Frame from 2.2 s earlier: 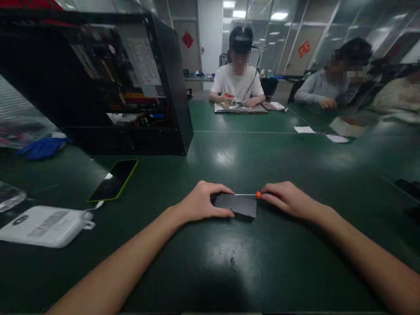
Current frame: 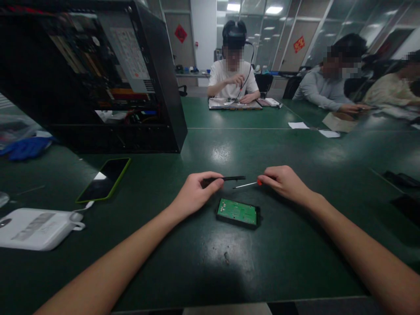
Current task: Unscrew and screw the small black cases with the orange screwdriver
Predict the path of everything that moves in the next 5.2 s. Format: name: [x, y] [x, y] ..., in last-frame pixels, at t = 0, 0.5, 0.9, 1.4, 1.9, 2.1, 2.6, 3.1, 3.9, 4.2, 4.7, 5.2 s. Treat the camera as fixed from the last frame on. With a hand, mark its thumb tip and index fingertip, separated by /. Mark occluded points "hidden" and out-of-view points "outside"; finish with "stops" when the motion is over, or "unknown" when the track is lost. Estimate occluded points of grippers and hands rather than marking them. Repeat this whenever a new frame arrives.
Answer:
orange screwdriver: [259, 182] [250, 184] stops
small black case with green circuit board: [238, 214] [238, 214] [238, 214] [237, 212] [240, 208] [277, 181] [370, 168] [366, 175] stops
flat black case cover: [224, 179] [215, 183] [218, 186] [218, 187] [219, 186] [218, 186] [217, 186] [233, 206] [400, 167] [387, 170] [371, 168] [368, 166]
left hand: [224, 180]/[224, 185] [217, 178]/[216, 182] [216, 182]/[217, 182] [212, 178]/[213, 180] [213, 183]/[214, 184] [213, 183]/[213, 184] [212, 183]/[212, 185] [228, 198]/[232, 199] [231, 206]/[240, 203] [229, 204]/[237, 202] [229, 205]/[237, 204] [231, 209]/[240, 209]
right hand: [257, 177]/[262, 185] [251, 186]/[254, 187] [250, 189]/[248, 187] [237, 235]/[230, 200] [238, 221]/[232, 201] [274, 188]/[273, 174] [365, 167]/[375, 166] [307, 170]/[290, 169] [385, 164]/[388, 160] [372, 166]/[374, 164] [368, 168]/[368, 167] [369, 168]/[369, 167]

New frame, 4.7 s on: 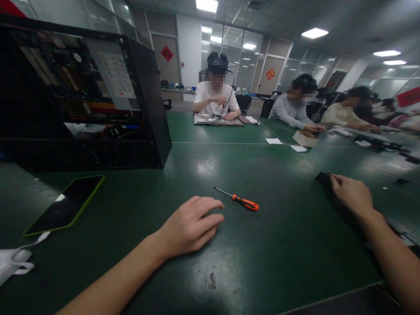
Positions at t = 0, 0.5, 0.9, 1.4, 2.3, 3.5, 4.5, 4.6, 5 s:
orange screwdriver: [236, 198] [236, 198] [236, 198] [236, 198] [236, 198] [234, 197] [243, 193] [244, 194] [250, 198]
small black case with green circuit board: [366, 223] [366, 223] [366, 223] [366, 223] hidden [218, 219] [218, 227] [218, 228] [218, 222]
flat black case cover: [369, 217] [369, 217] [369, 217] [369, 217] hidden [218, 213] [218, 221] [218, 222] [219, 217]
left hand: [215, 222]/[223, 220] [218, 226]/[226, 225] [219, 228]/[226, 226] [218, 230]/[225, 229] [215, 225]/[220, 223] [219, 225]/[223, 209] [220, 224]/[221, 208] stops
right hand: [330, 178]/[330, 177] [331, 178]/[331, 177] [330, 177]/[331, 177] [338, 184]/[341, 184] unknown

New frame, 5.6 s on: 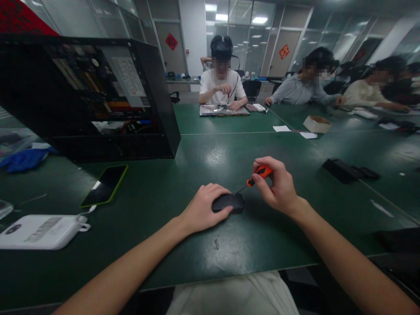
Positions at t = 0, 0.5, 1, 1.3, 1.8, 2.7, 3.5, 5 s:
orange screwdriver: [251, 182] [247, 179] [242, 178] [238, 183] [231, 190] [228, 184] [250, 181] [268, 185]
left hand: [231, 208]/[232, 197] [231, 208]/[232, 196] [229, 211]/[230, 196] [223, 213]/[227, 197] [223, 212]/[227, 197] [221, 213]/[225, 199] [224, 210]/[228, 199] [238, 213]/[238, 199]
right hand: [254, 175]/[256, 159] [249, 172]/[249, 156] [241, 172]/[243, 169] [241, 174]/[240, 172] [233, 181]/[231, 179] [224, 191]/[218, 188] [253, 164]/[257, 175] [281, 162]/[279, 177]

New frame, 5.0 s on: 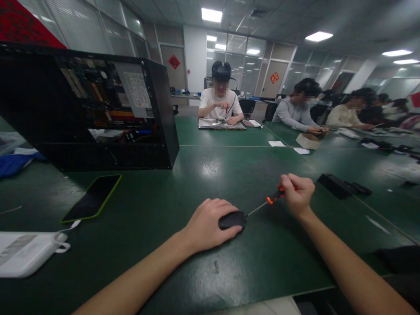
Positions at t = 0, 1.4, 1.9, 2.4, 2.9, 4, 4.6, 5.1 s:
orange screwdriver: [270, 200] [268, 223] [256, 223] [266, 223] [259, 230] [250, 227] [255, 221] [254, 200]
flat black case cover: [231, 218] [230, 218] [226, 218] [228, 215] [234, 214] [234, 214] [223, 178] [222, 192]
left hand: [240, 231]/[240, 214] [242, 232]/[240, 217] [227, 232]/[229, 215] [223, 228]/[226, 212] [232, 228]/[232, 211] [232, 227]/[232, 209] [222, 187]/[221, 189] [219, 194]/[221, 192]
right hand: [282, 176]/[281, 192] [266, 230]/[264, 226] [255, 232]/[253, 225] [267, 230]/[265, 223] [260, 236]/[260, 228] [253, 234]/[253, 230] [259, 226]/[257, 221] [257, 206]/[253, 198]

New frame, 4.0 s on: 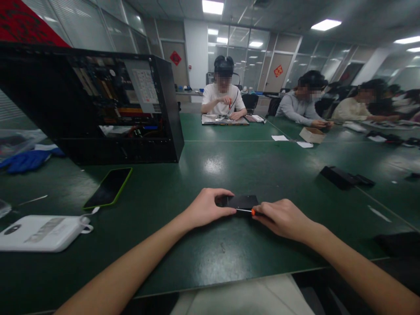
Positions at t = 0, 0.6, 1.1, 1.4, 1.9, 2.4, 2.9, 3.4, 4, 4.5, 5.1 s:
orange screwdriver: [253, 212] [257, 206] [257, 189] [250, 196] stops
small black case with green circuit board: [238, 207] [239, 206] [239, 206] [240, 205] [330, 182] [376, 205] [373, 208] stops
flat black case cover: [238, 201] [227, 168] [226, 182] [226, 179] [239, 189] [249, 196] [248, 210] [392, 200] [376, 199] [374, 200] [377, 202]
left hand: [236, 212]/[236, 197] [226, 175]/[225, 178] [224, 183]/[225, 182] [220, 179]/[222, 178] [231, 195]/[233, 189] [238, 195]/[236, 194] [242, 211]/[249, 210] [243, 212]/[250, 207] [242, 213]/[249, 212] [241, 214]/[247, 214] [241, 216]/[246, 216]
right hand: [256, 218]/[256, 215] [261, 210]/[260, 207] [260, 194]/[256, 188] [242, 212]/[240, 190] [329, 188]/[334, 173] [369, 202]/[384, 203] [259, 224]/[243, 206] [385, 198]/[385, 194] [373, 201]/[375, 197] [372, 200]/[373, 198] [383, 210]/[391, 208]

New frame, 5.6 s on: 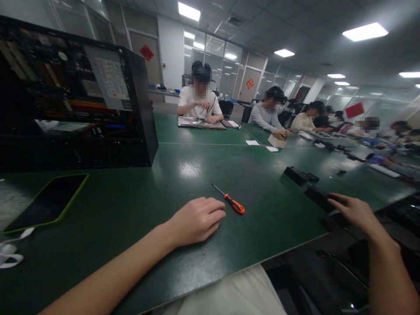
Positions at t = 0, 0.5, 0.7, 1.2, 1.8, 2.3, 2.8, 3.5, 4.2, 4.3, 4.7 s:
left hand: [221, 219]/[224, 218] [220, 220]/[223, 219] [220, 221]/[223, 219] [221, 222]/[223, 222] [222, 225]/[223, 224] [222, 227]/[222, 227] [221, 225]/[222, 226] [221, 226]/[221, 227] stops
right hand: [331, 198]/[330, 197] [331, 200]/[328, 197] [329, 201]/[325, 196] [329, 200]/[325, 195] [327, 199]/[322, 194] [324, 197]/[321, 194] [328, 202]/[341, 200] [328, 204]/[336, 199] [329, 205]/[328, 197] [330, 205]/[328, 197] [310, 180]/[315, 177]

